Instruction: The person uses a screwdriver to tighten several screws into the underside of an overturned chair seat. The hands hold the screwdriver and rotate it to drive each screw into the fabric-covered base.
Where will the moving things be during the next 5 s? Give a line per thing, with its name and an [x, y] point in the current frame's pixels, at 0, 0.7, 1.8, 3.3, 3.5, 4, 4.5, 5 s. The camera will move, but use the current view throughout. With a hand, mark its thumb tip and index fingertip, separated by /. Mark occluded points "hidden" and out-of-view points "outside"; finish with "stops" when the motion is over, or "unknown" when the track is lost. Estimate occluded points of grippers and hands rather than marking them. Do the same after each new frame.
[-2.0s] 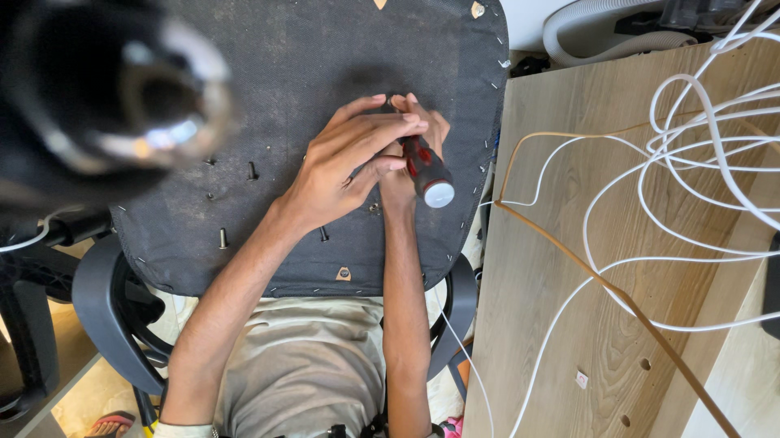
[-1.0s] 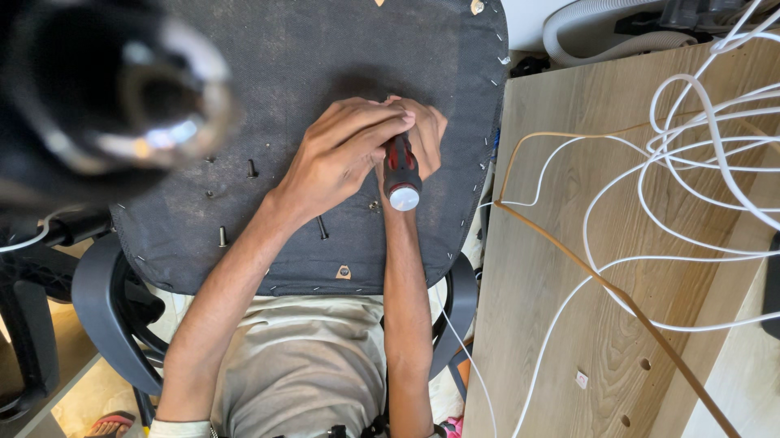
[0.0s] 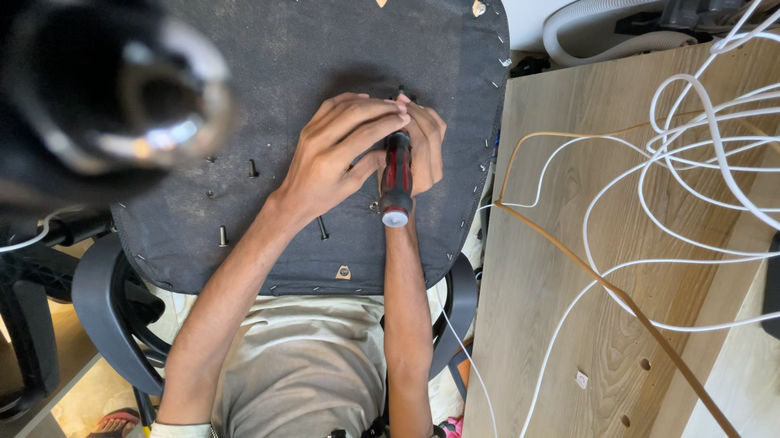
red and black screwdriver: [397, 168] [472, 174] [473, 160] [383, 202] [315, 235] [274, 252] [321, 243] [345, 235]
black screw: hidden [377, 137] [373, 162] hidden hidden hidden hidden hidden
black screw: [211, 158] [211, 158] [211, 158] hidden hidden [175, 188] [232, 159] [246, 163]
left hand: [380, 152]/[400, 119] [377, 121]/[394, 103] [362, 187]/[356, 155] [223, 178]/[228, 170] [214, 192]/[215, 186] [171, 190]/[169, 182] [232, 162]/[235, 151] [246, 165]/[243, 153]
right hand: [385, 134]/[398, 112] [448, 127]/[452, 125] [432, 120]/[439, 118] [336, 168]/[350, 161] [276, 203]/[282, 196] [231, 234]/[235, 220] [266, 210]/[277, 208] [293, 203]/[308, 200]

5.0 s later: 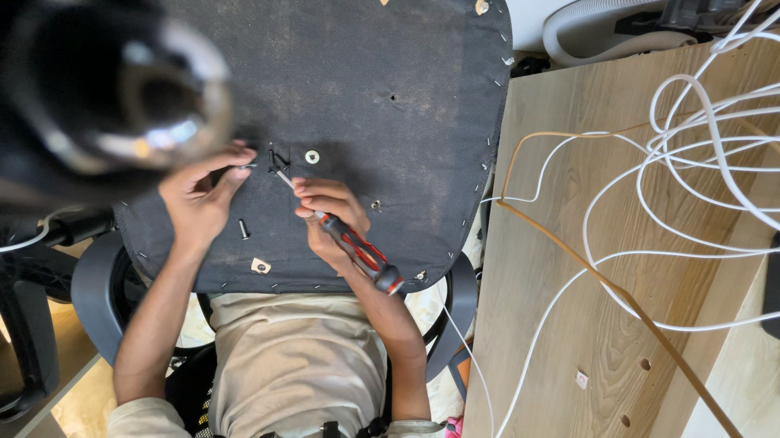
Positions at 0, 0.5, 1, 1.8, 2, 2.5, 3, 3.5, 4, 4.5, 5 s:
red and black screwdriver: [345, 237] [236, 262] [241, 261] [212, 257] [189, 250] [166, 248] [165, 256] [157, 257] [160, 252] [166, 255] [188, 244]
black screw: [247, 165] [202, 198] [214, 194] hidden hidden hidden hidden hidden hidden hidden hidden
left hand: [249, 167]/[246, 155] [186, 193]/[199, 188] [204, 190]/[210, 188] [206, 192]/[205, 186] [208, 191]/[203, 186] [210, 211]/[205, 196] [207, 200]/[211, 194] [207, 199]/[211, 190] [213, 195]/[206, 190] [210, 199]/[208, 191] [212, 202]/[208, 188]
right hand: [294, 204]/[308, 202] [210, 233]/[224, 218] [208, 232]/[221, 216] [209, 223]/[212, 214] [206, 220]/[202, 212] [192, 221]/[191, 208] [198, 221]/[192, 214] [198, 221]/[195, 218] [195, 221]/[188, 213] [199, 220]/[190, 213] [206, 215]/[205, 209]

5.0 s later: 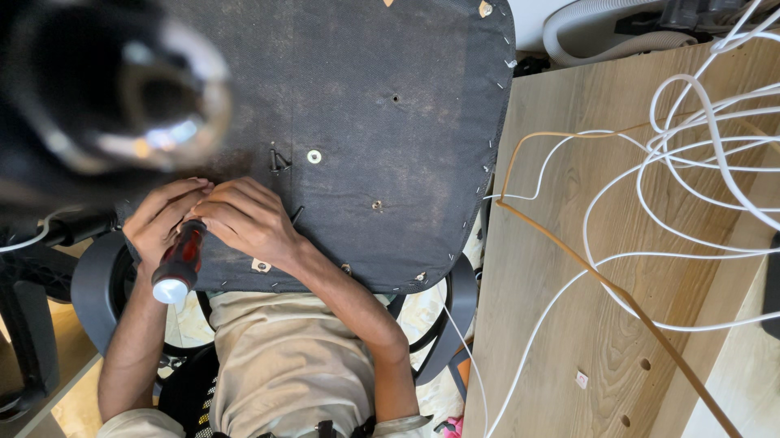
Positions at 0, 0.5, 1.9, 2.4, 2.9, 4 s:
red and black screwdriver: [185, 247] [162, 264] [204, 247] [205, 255] [232, 238] [203, 245]
black fabric chair seat: [312, 118] [312, 118] [347, 130] [353, 133] stops
left hand: [209, 204]/[204, 190] [200, 200]/[208, 193] [238, 209]/[236, 192] [239, 210]/[234, 198] [247, 203]/[243, 191] [236, 206]/[237, 189]
right hand: [203, 218]/[201, 211] [200, 223]/[181, 214] [228, 211]/[228, 204] [224, 217]/[220, 203] [242, 206]/[238, 199] [237, 207]/[232, 204]

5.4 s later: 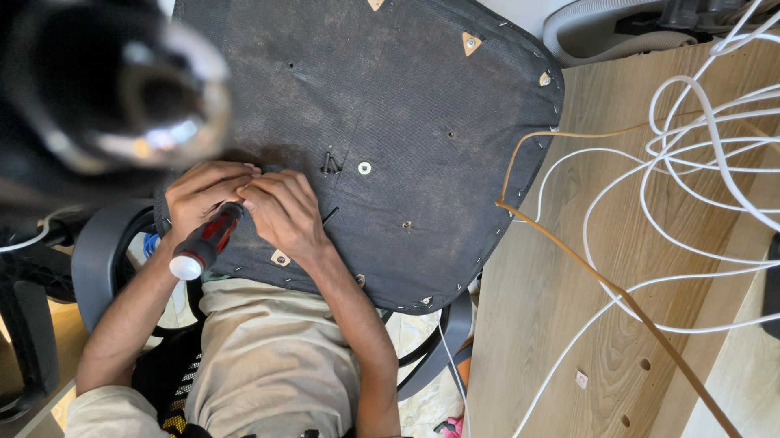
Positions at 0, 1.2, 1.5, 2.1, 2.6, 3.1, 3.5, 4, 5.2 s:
red and black screwdriver: [217, 229] [272, 218] [288, 211] [272, 217] [274, 223] [277, 217] [245, 232] [261, 221] [265, 211]
black fabric chair seat: [367, 129] [383, 137] stops
left hand: [255, 200]/[253, 185] [268, 179]/[276, 170] [276, 181]/[278, 173] [270, 183]/[275, 174] [272, 179]/[281, 171] [277, 187]/[275, 182] [279, 194]/[283, 180] [280, 186]/[276, 173] [271, 181]/[273, 171]
right hand: [245, 193]/[243, 189] [266, 188]/[278, 183] [275, 195]/[278, 182] [272, 189]/[275, 182] [271, 191]/[277, 186] [275, 193]/[275, 181] [272, 193]/[266, 187] [273, 187]/[279, 189] [272, 193]/[272, 179]

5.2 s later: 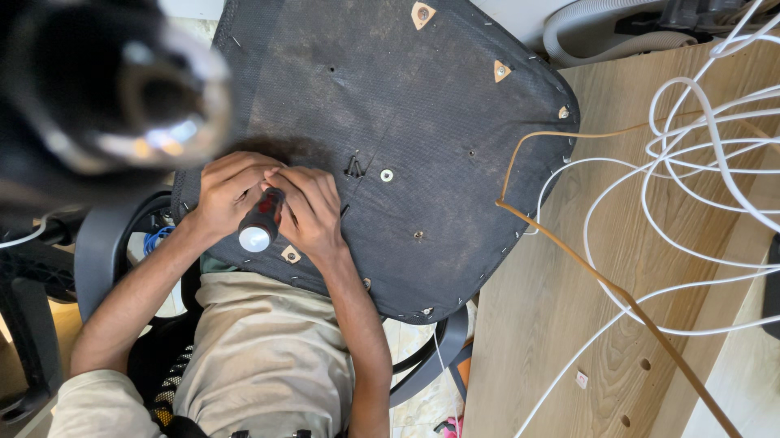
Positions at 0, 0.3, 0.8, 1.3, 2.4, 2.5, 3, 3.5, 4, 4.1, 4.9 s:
red and black screwdriver: [266, 209] [280, 208] [262, 222] [277, 211] [272, 213] [275, 211] [251, 221] [250, 209] [246, 212] [250, 208] [258, 206]

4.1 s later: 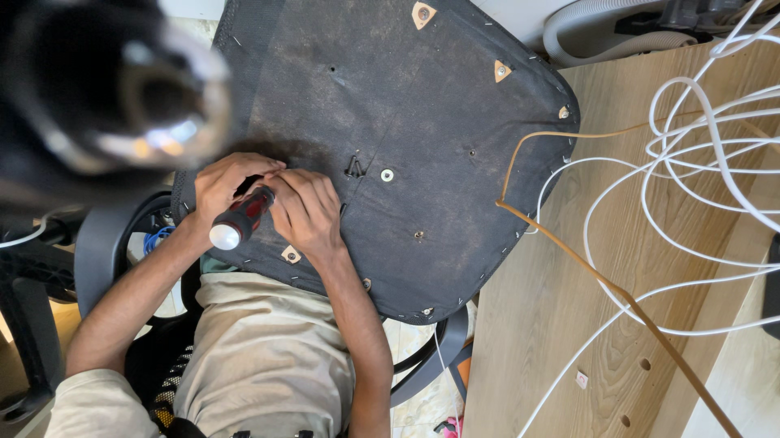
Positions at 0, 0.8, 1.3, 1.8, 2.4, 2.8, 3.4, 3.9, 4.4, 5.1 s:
red and black screwdriver: [250, 208] [258, 206] [267, 219] [276, 209] [256, 196] [263, 201] [256, 211] [256, 213] [260, 209] [270, 207]
left hand: [278, 181]/[272, 165] [279, 188]/[276, 162] [277, 184]/[281, 172] [281, 188]/[282, 173] [278, 192]/[279, 173] [282, 190]/[281, 171] [279, 179]/[269, 163] [277, 182]/[281, 152] [280, 181]/[268, 165] [285, 184]/[277, 171]

